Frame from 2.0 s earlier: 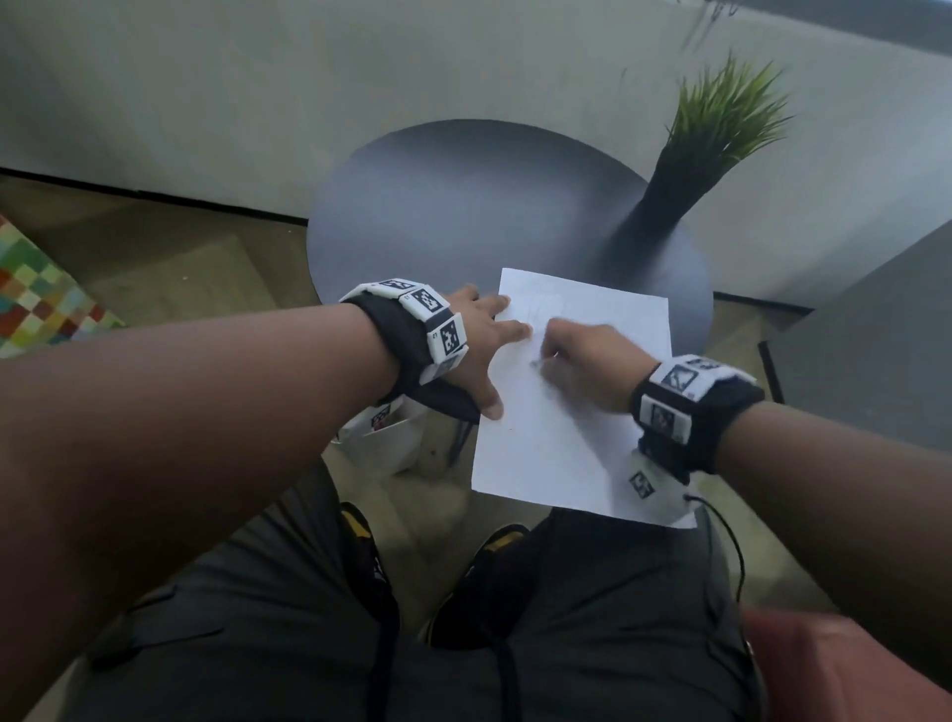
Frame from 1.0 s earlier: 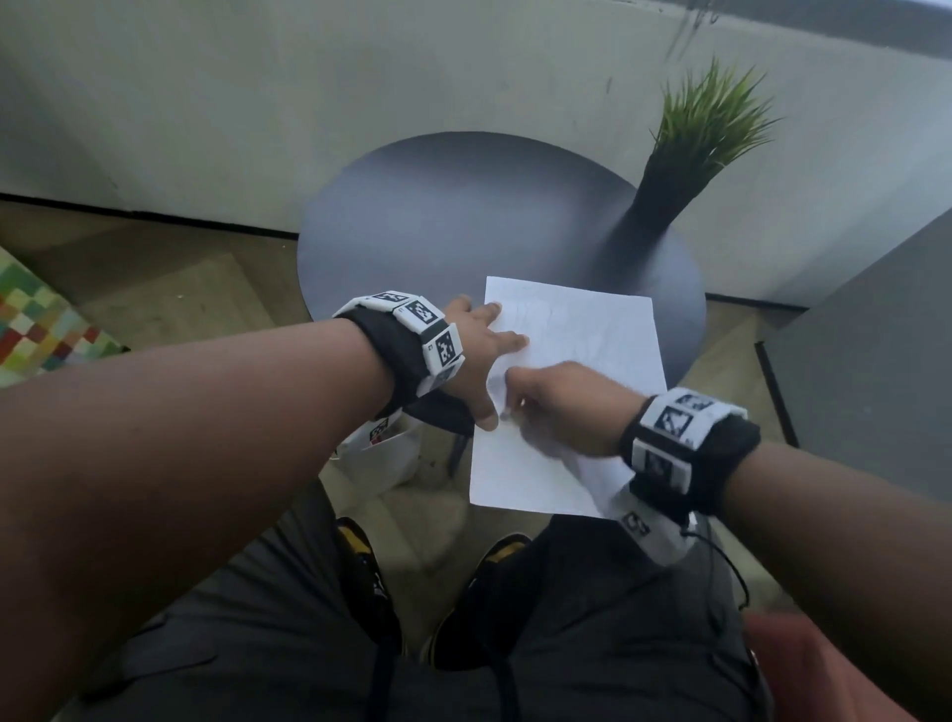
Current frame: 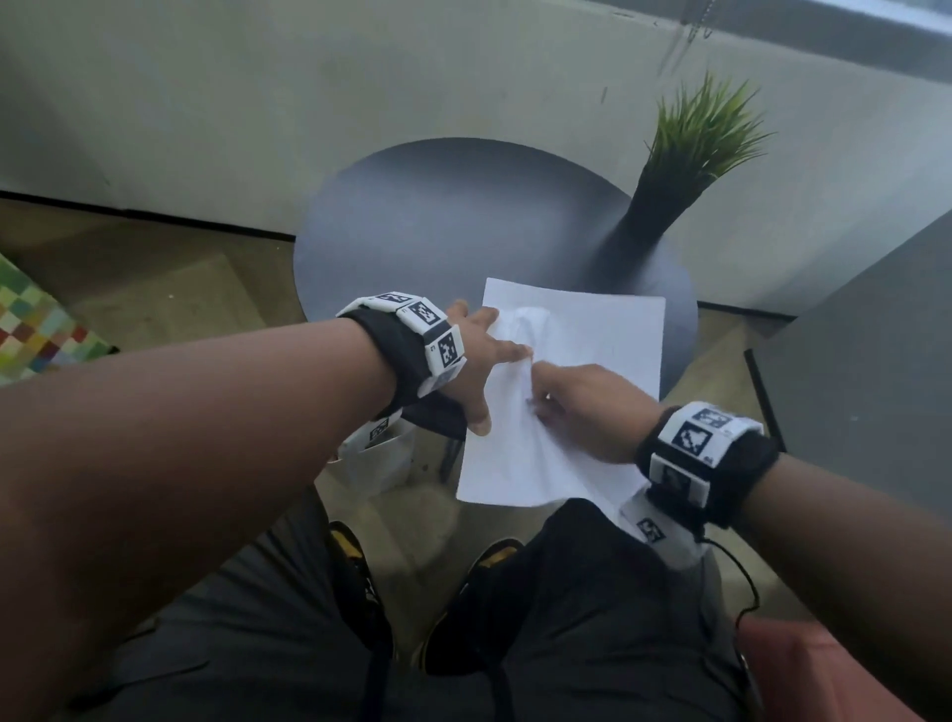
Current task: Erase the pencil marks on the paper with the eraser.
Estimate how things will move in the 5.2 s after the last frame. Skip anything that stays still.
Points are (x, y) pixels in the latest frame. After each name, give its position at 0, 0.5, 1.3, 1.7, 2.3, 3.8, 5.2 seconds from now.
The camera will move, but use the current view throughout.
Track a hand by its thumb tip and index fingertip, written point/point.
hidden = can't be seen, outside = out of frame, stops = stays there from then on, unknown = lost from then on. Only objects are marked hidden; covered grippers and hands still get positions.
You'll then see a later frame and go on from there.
white sheet of paper: (567, 402) (553, 398) (549, 397) (549, 397) (547, 386) (541, 388) (535, 383)
small white eraser: (533, 405) (552, 377) (523, 405) (534, 418) (581, 375) (563, 374) (628, 353)
left hand: (484, 430)/(526, 349) (517, 446)/(533, 346) (499, 438)/(532, 341) (506, 442)/(549, 348) (507, 433)/(559, 344) (530, 439)/(546, 335) (525, 438)/(549, 348)
right hand: (538, 405)/(549, 402) (556, 369)/(563, 367) (530, 397)/(531, 399) (549, 409)/(546, 412) (583, 372)/(596, 372) (568, 370)/(576, 371) (635, 352)/(636, 349)

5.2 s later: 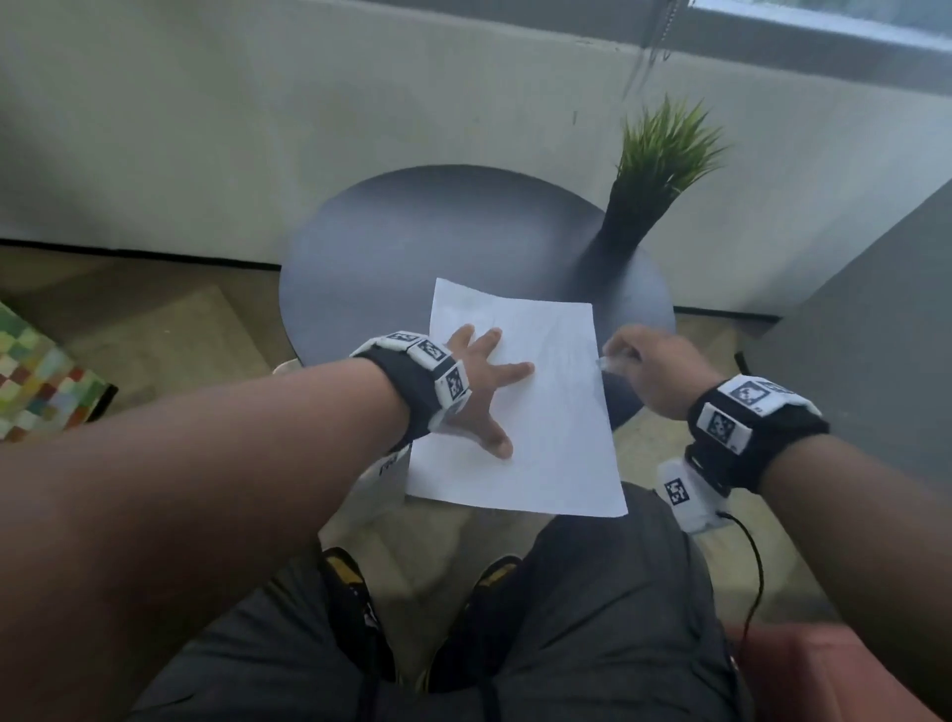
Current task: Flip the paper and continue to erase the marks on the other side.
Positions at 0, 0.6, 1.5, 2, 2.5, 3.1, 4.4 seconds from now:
white sheet of paper: (516, 397) (496, 385) (497, 246) (469, 382) stops
small white eraser: (604, 363) (614, 359) (607, 357) (604, 355) (517, 375) hidden (520, 340)
left hand: (509, 451)/(529, 363) (452, 339)/(439, 346) (411, 292)/(420, 289) (400, 366)/(371, 302) (504, 450)/(501, 352) (483, 459)/(499, 356) (482, 438)/(492, 334)
right hand: (612, 361)/(613, 358) (547, 412)/(554, 375) (567, 322)/(574, 339) (603, 363)/(604, 351) (519, 371)/(521, 359) (488, 423)/(491, 420) (522, 335)/(533, 337)

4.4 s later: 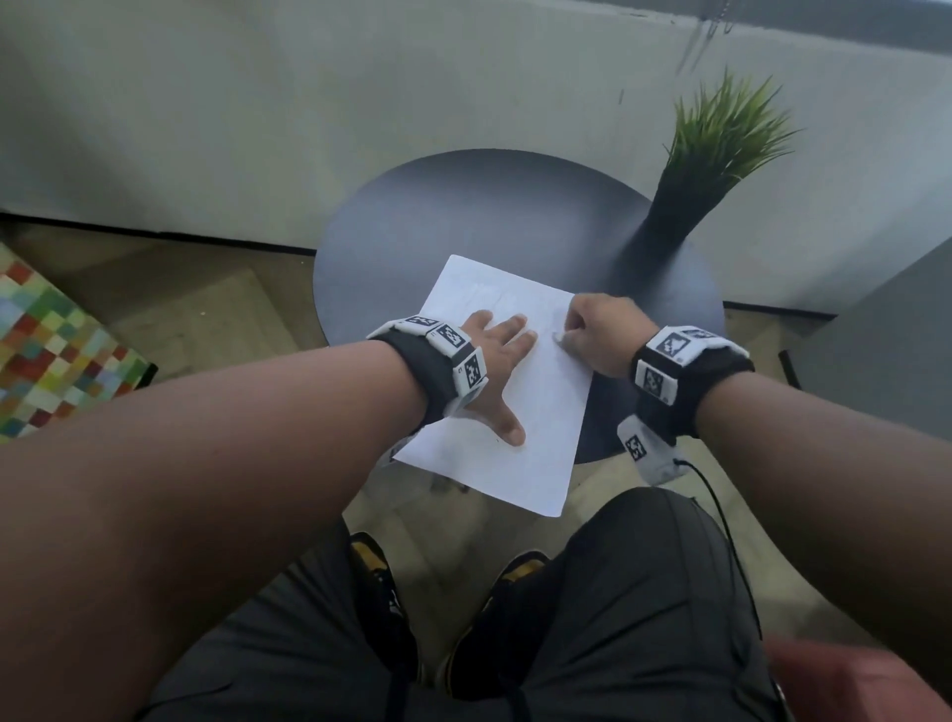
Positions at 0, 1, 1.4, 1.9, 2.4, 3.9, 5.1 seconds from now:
white sheet of paper: (504, 380) (508, 381) (507, 380) (509, 381) (508, 381) (480, 412) (485, 414)
small white eraser: (559, 338) (539, 371) (528, 411) (575, 367) (544, 428) (560, 384) (560, 357)
left hand: (517, 439)/(529, 330) (518, 441)/(545, 337) (517, 441)/(553, 342) (519, 440)/(558, 343) (522, 445)/(564, 342) (531, 414)/(540, 326) (531, 426)/(547, 323)
right hand: (561, 333)/(572, 335) (548, 373)/(549, 370) (536, 407)/(541, 404) (579, 364)/(586, 361) (561, 422)/(560, 421) (560, 382)/(567, 377) (565, 356)/(568, 353)

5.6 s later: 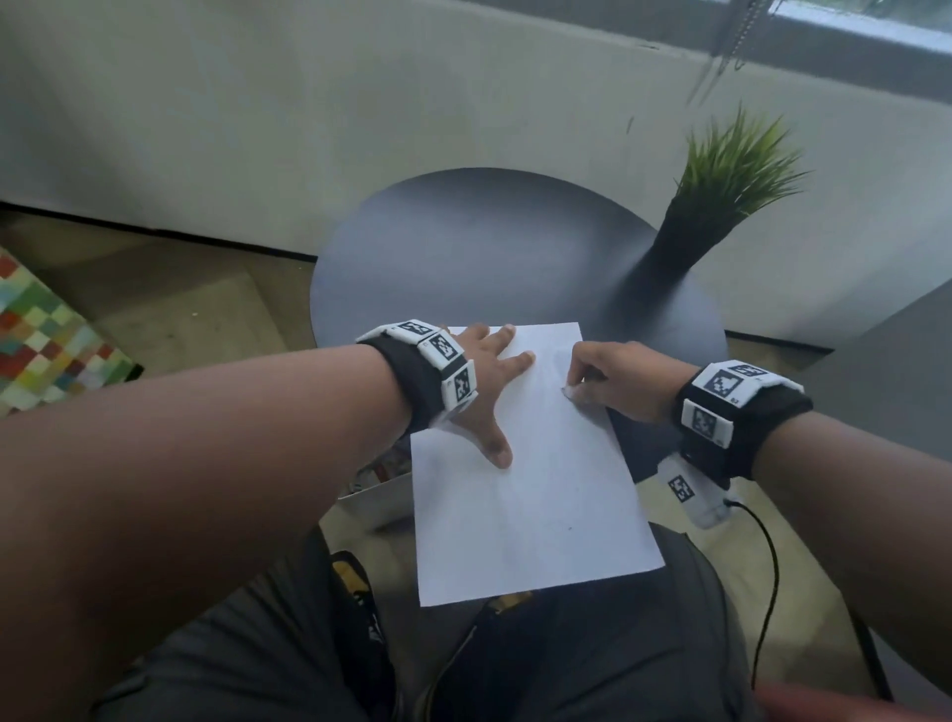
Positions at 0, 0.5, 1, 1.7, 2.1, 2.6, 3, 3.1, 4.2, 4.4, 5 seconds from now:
small white eraser: (568, 392) (556, 368) (513, 434) (518, 420) (557, 397) (527, 458) (532, 477) (562, 407) (553, 389) (552, 385) (537, 392)
right hand: (568, 388)/(580, 387) (562, 364)/(568, 362) (530, 432)/(519, 431) (538, 415)/(525, 416) (567, 394)/(564, 396) (544, 454)/(542, 458) (555, 470)/(545, 469) (570, 406)/(574, 407) (530, 441)/(535, 442) (561, 380)/(562, 380) (539, 390)/(542, 391)

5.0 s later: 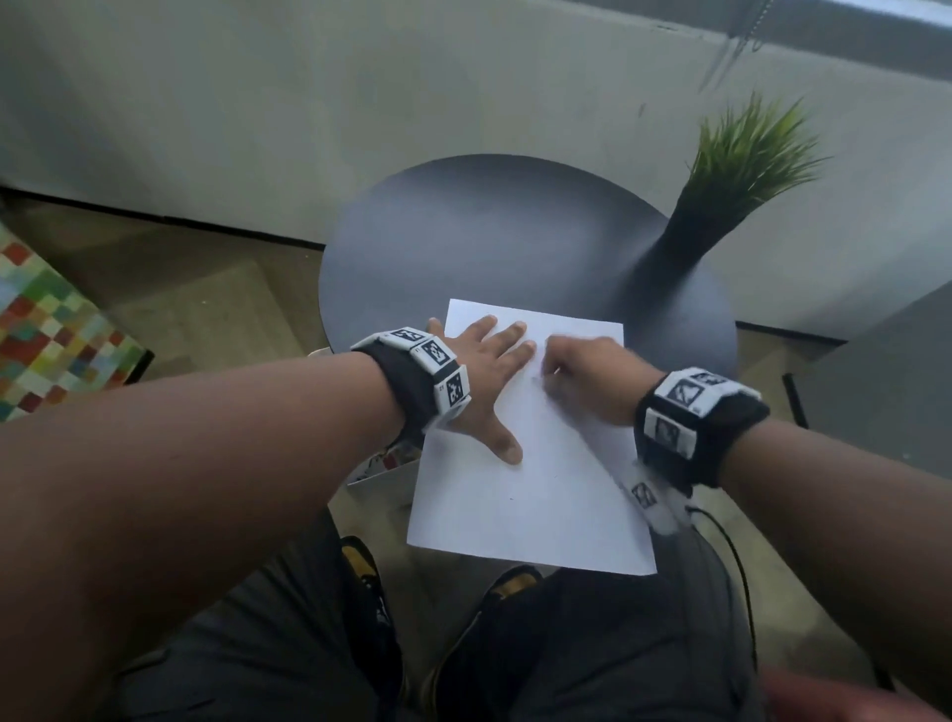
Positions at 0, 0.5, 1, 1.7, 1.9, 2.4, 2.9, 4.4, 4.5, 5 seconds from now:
white sheet of paper: (533, 432) (534, 432) (537, 430) (545, 434) (562, 449) (565, 447) (565, 447) stops
small white eraser: (544, 381) (546, 393) (548, 406) (586, 391) (557, 379) (537, 368) hidden hidden (531, 424) (555, 410)
left hand: (521, 458)/(528, 339) (521, 458)/(528, 340) (524, 456)/(530, 339) (512, 442)/(506, 335) (525, 455)/(524, 345) (527, 458)/(525, 347) (527, 455)/(526, 346) (528, 459)/(532, 344) (528, 459)/(533, 344) (515, 448)/(514, 342)
right hand: (546, 380)/(549, 380) (536, 371)/(538, 376) (563, 402)/(558, 402) (589, 383)/(599, 381) (563, 370)/(570, 366) (545, 364)/(550, 367) (543, 364)/(545, 368) (545, 409)/(548, 411) (548, 415)/(545, 416) (565, 405)/(567, 404)

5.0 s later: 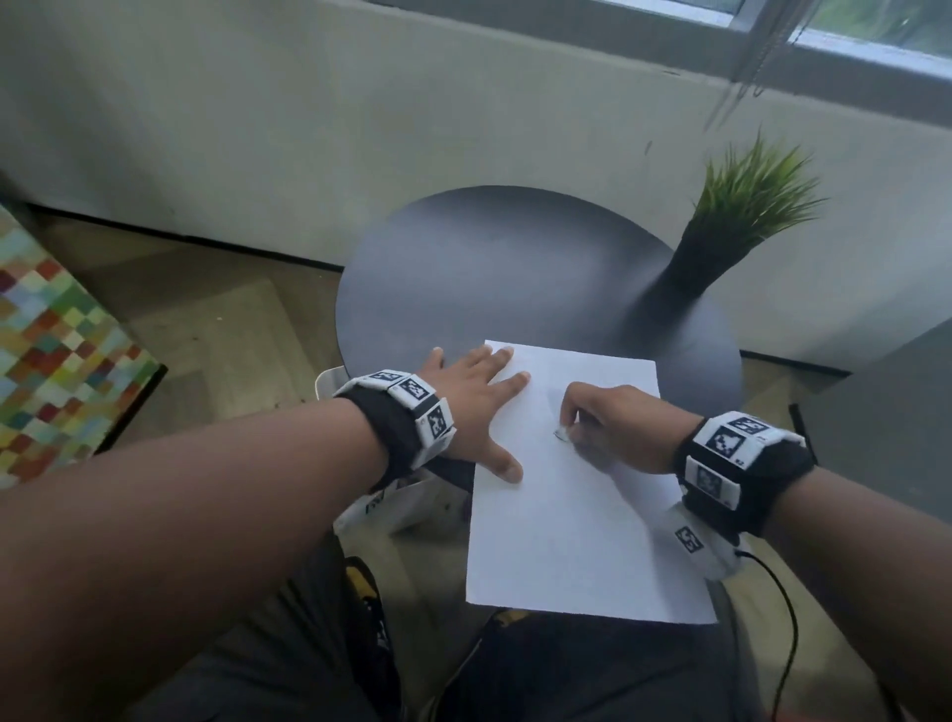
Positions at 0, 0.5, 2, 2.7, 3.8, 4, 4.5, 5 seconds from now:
white sheet of paper: (579, 473) (596, 485) (593, 489) (593, 488) (581, 496) stops
small white eraser: (562, 435) (538, 389) (514, 438) (513, 434) (528, 379) (531, 369) (544, 379) (520, 396)
right hand: (572, 430)/(574, 429) (538, 383)/(547, 376) (529, 434)/(524, 434) (527, 428)/(529, 428) (524, 398)/(526, 398) (536, 366)/(547, 370) (547, 375)/(561, 379) (532, 392)/(536, 399)

